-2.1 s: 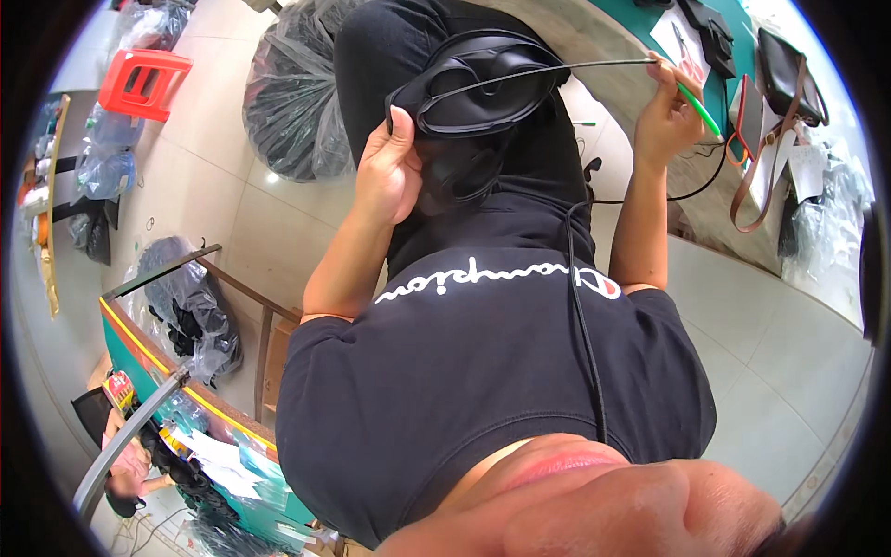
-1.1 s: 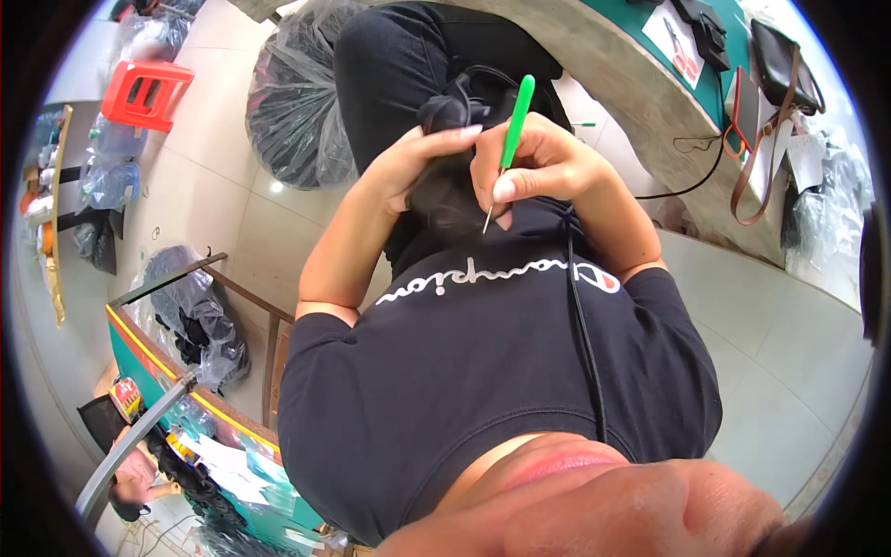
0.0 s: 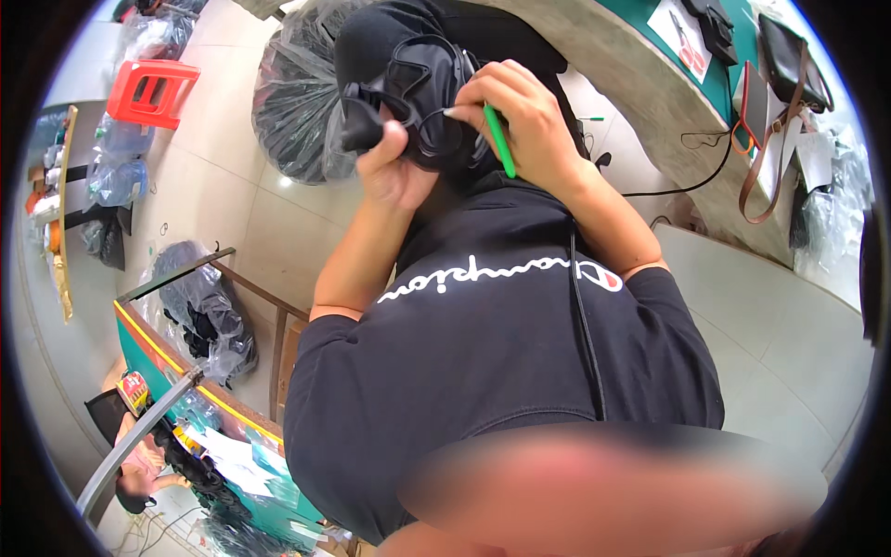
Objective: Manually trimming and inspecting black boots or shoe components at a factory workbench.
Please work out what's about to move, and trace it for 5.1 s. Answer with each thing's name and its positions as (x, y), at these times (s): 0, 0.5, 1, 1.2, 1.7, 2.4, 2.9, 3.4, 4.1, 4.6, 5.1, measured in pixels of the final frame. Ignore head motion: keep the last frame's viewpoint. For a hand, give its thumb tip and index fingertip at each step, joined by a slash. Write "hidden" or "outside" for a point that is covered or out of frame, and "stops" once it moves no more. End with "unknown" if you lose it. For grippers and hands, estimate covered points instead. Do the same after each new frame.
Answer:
green-handled trimming tool: (497, 136) (631, 169) (514, 107) (496, 134) (550, 98) (662, 61) (658, 57) (592, 144) (553, 129) (574, 82) (560, 89)
bunch of black rubber mask pieces: (418, 97) (414, 89) (442, 81) (435, 84) (438, 93) (474, 98) (475, 112) (464, 111) (437, 111) (448, 100) (448, 106)
left hand: (364, 119)/(411, 75) (294, 85)/(356, 43) (365, 91)/(446, 73) (407, 92)/(435, 78) (459, 129)/(431, 73) (433, 155)/(434, 100) (394, 94)/(450, 55) (383, 71)/(408, 32) (416, 130)/(383, 67) (434, 119)/(436, 84) (435, 115)/(444, 90)
right hand: (462, 124)/(470, 111) (581, 149)/(587, 134) (474, 88)/(480, 70) (464, 113)/(456, 88) (487, 108)/(485, 104) (609, 26)/(607, 20) (632, 47)/(617, 43) (557, 95)/(565, 90) (504, 126)/(490, 130) (516, 93)/(511, 92) (494, 96)/(494, 87)

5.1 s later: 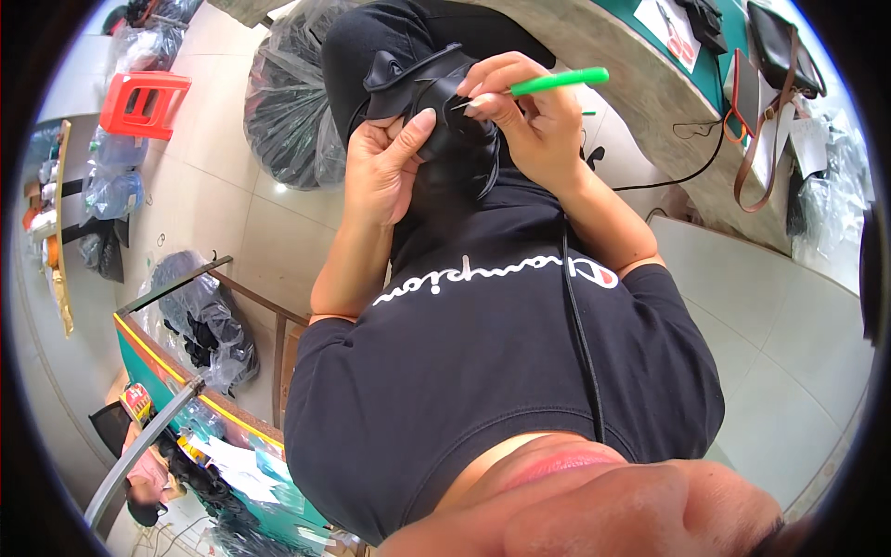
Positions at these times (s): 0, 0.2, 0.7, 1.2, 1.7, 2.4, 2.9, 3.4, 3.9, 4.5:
green-handled trimming tool: (546, 84) (548, 79) (662, 71) (639, 63) (498, 74) (763, 159) (707, 102) (501, 80) (523, 59) (624, 88)
bunch of black rubber mask pieces: (434, 106) (438, 108) (440, 94) (414, 94) (401, 90) (402, 100) (403, 115) (418, 106) (423, 105) (433, 99)
left hand: (422, 116)/(430, 91) (427, 114)/(439, 98) (365, 106)/(377, 98) (345, 97)/(348, 87) (373, 93)/(379, 82) (295, 100)/(301, 94) (308, 100)/(314, 98) (334, 93)/(394, 76) (391, 102)/(435, 92) (376, 103)/(423, 91)
right hand: (479, 94)/(478, 85) (480, 98)/(479, 91) (616, 31)/(610, 30) (597, 60)/(590, 59) (442, 91)/(441, 84) (755, 129)/(749, 127) (671, 103)/(669, 99) (473, 112)/(463, 115) (470, 79)/(463, 76) (589, 49)/(588, 45)

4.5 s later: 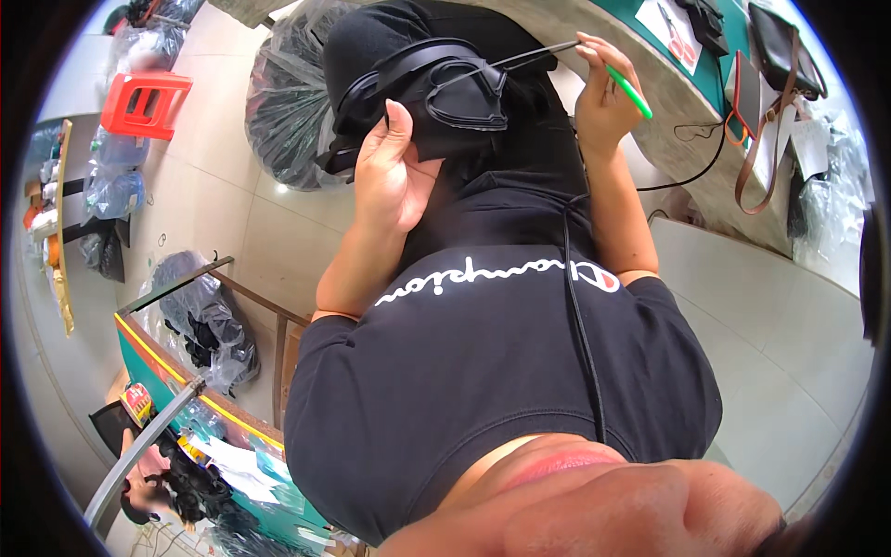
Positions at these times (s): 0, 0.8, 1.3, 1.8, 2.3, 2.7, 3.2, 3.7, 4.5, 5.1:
green-handled trimming tool: (625, 89) (633, 146) (615, 79) (587, 12) (521, 138) (681, 33) (725, 105) (616, 70) (501, 79) (694, 54)
bunch of black rubber mask pieces: (434, 100) (412, 97) (471, 102) (452, 76) (426, 88) (452, 90) (387, 107) (419, 106) (405, 101) (390, 111)
left hand: (377, 105)/(424, 92) (297, 100)/(332, 55) (508, 164)/(481, 84) (453, 141)/(433, 72) (436, 118)/(418, 79) (456, 155)/(453, 110) (329, 122)/(343, 87) (364, 100)/(373, 83) (405, 113)/(398, 90) (333, 132)/(333, 105)
right hand: (590, 50)/(589, 47) (604, 197)/(593, 200) outside/(584, 6) (604, 33)/(588, 60) (484, 117)/(479, 90) outside (706, 80)/(700, 88) (564, 58)/(550, 65) (442, 99)/(441, 92) (655, 19)/(649, 17)

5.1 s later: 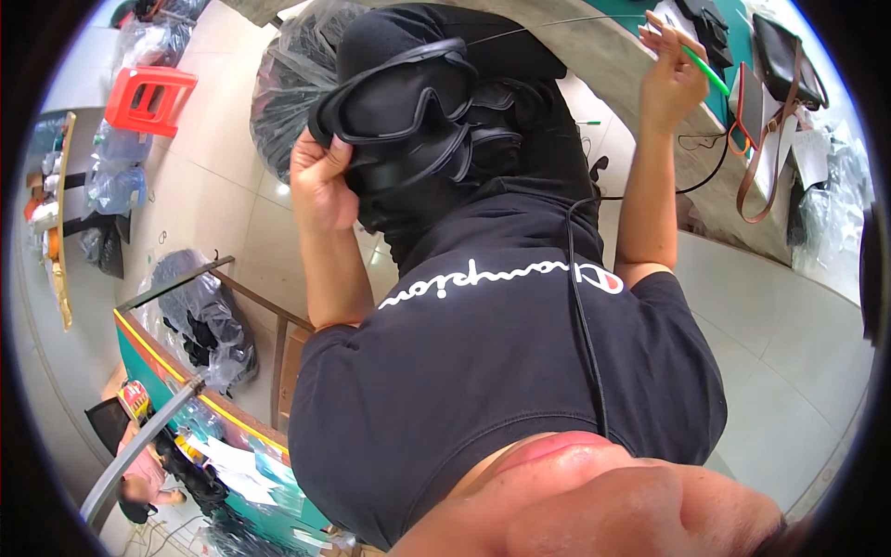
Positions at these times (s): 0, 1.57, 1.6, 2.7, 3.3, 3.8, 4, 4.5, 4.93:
green-handled trimming tool: (702, 67) (753, 238) (757, 235) (596, 118) (558, 139) (585, 120) (581, 130) (546, 134) (557, 149)
bunch of black rubber mask pieces: (404, 114) (441, 122) (440, 123) (454, 124) (449, 124) (454, 128) (454, 129) (465, 125) (467, 129)
left hand: (346, 134)/(347, 105) (358, 88)/(406, 75) (353, 89)/(403, 73) (458, 127)/(459, 110) (468, 134)/(465, 116) (469, 142)/(466, 124) (468, 143)/(465, 125) (471, 143)/(470, 121) (470, 147)/(458, 107)
right hand: (665, 31)/(659, 28) (763, 199)/(754, 198) (767, 195)/(759, 195) (543, 116)/(547, 105) (509, 117)/(514, 110) (530, 126)/(528, 120) (522, 134)/(525, 127) (522, 139)/(526, 132) (514, 123)/(510, 122)

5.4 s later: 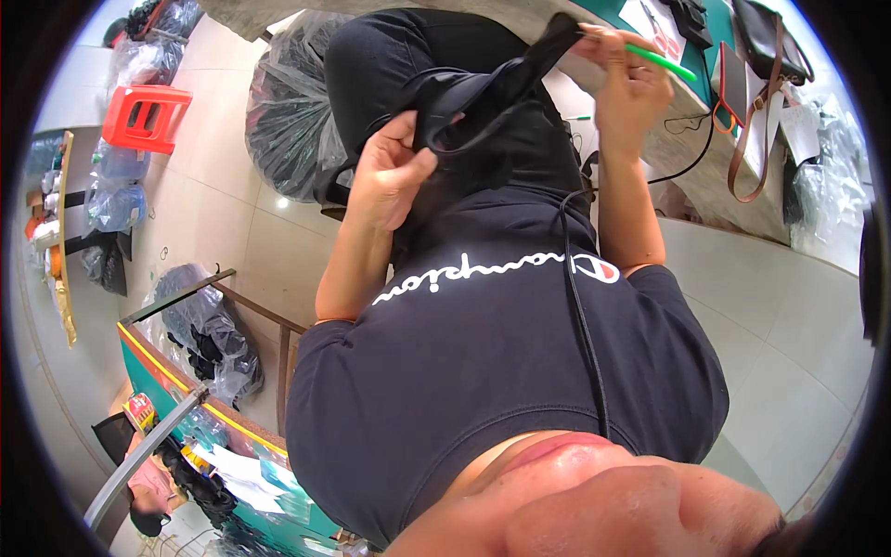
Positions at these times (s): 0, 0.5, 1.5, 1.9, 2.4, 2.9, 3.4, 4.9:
green-handled trimming tool: (657, 60) (740, 118) (676, 91) (595, 31) (617, 62) (638, 106) (609, 129) (489, 137)
bunch of black rubber mask pieces: (471, 109) (477, 105) (441, 67) outside (408, 22) (441, 85) (416, 98) (384, 102)
left hand: (441, 155)/(447, 104) (362, 121)/(393, 69) (362, 63)/outside unknown
right hand: (619, 38)/(616, 33) (716, 90)/(709, 82) (637, 69)/(627, 69) (563, 22)/(545, 3) (568, 50)/(598, 57) (591, 86)/(608, 95) (576, 94)/(563, 90) (445, 102)/(439, 102)

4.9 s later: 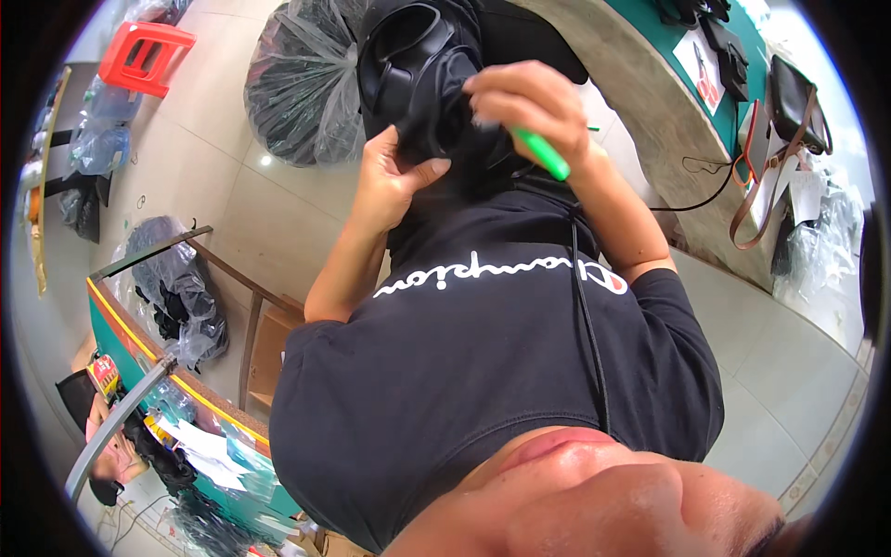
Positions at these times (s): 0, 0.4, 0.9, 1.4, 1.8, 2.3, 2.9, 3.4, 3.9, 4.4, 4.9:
green-handled trimming tool: (539, 148) (591, 36) (566, 75) (695, 152) (573, 133) (676, 51) (646, 69) (642, 128) (605, 167) (610, 132) (609, 117)
bunch of black rubber mask pieces: (425, 84) (443, 87) (470, 79) (389, 148) (467, 56) (488, 11) outside hidden hidden hidden hidden
black rubber mask piece: (495, 128) (495, 128) (495, 128) (495, 128) (495, 128) (495, 128) (495, 128) (498, 94) (483, 127) (475, 70) (496, 80)
left hand: (448, 165)/(439, 125) (418, 147)/(425, 113) (395, 107)/(417, 94) (317, 83)/(361, 37) outside outside (471, 16)/(467, 1) (378, 98)/(384, 93) (453, 197)/(468, 112) (460, 93)/(485, 68) (452, 96)/(490, 81)
right hand: (497, 99)/(493, 99) (554, 40)/(536, 50) (534, 25)/(558, 40) (672, 126)/(692, 138) (528, 128)/(562, 113) (623, 16)/(650, 24) (613, 50)/(633, 54) (600, 109)/(623, 111) (574, 147)/(551, 136) (572, 89)/(550, 60) (536, 109)/(539, 104)

